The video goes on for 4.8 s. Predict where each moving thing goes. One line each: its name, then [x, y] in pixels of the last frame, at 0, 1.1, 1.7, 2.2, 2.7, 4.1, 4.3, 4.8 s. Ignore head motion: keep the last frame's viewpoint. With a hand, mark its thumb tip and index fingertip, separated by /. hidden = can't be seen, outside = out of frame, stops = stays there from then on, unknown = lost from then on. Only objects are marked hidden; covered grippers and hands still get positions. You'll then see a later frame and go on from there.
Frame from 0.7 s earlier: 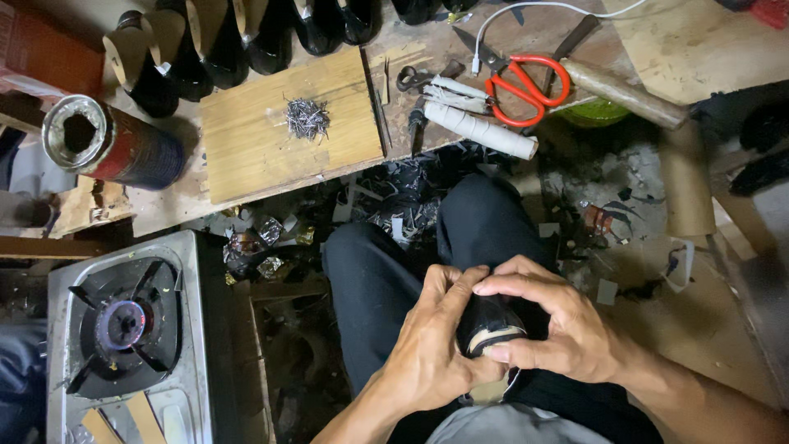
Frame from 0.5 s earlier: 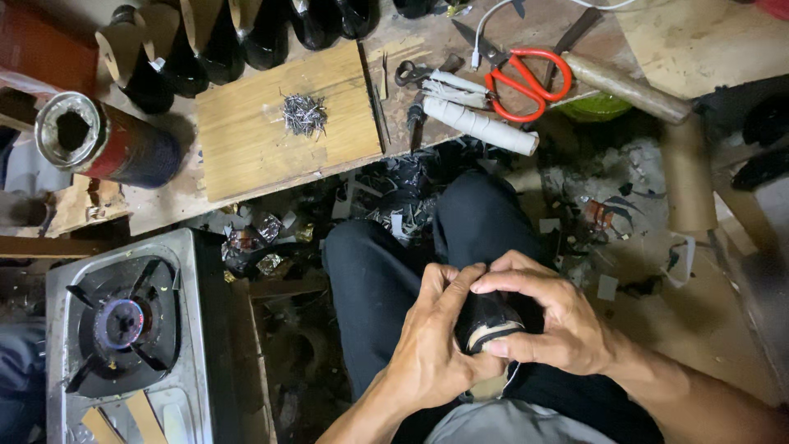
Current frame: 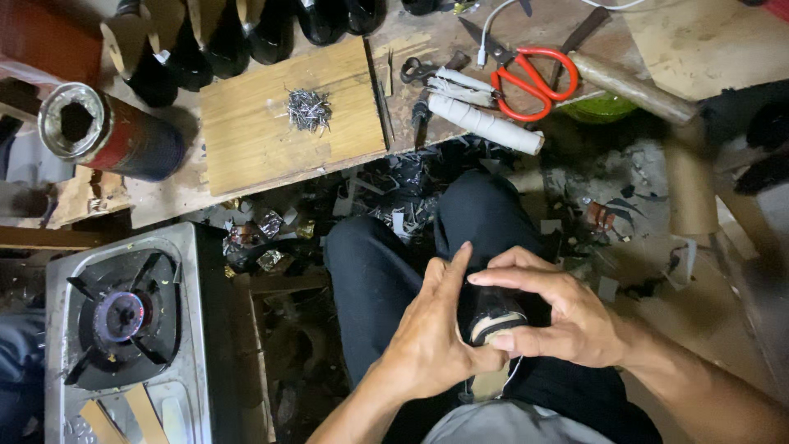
black shoe on a last with tan insole: [493, 331] [460, 321] [448, 305] [471, 322] [494, 314] [468, 317] [467, 317] [465, 325]
pincers with white-wrapped handles: [451, 81] [451, 81] [449, 66] [521, 315] [572, 324] [493, 298] [486, 293] [508, 322]
left hand: [499, 353]/[469, 254] [469, 293]/[434, 233] [448, 276]/[407, 222] [474, 302]/[430, 229] [504, 319]/[461, 242] [463, 296]/[438, 224] [461, 287]/[437, 223] [450, 279]/[435, 234]
right hand: [504, 343]/[477, 285] [502, 148]/[501, 112] [449, 60]/[452, 47] [540, 328]/[527, 324] [574, 326]/[578, 331] [482, 295]/[488, 276] [474, 291]/[478, 284] [507, 318]/[490, 325]

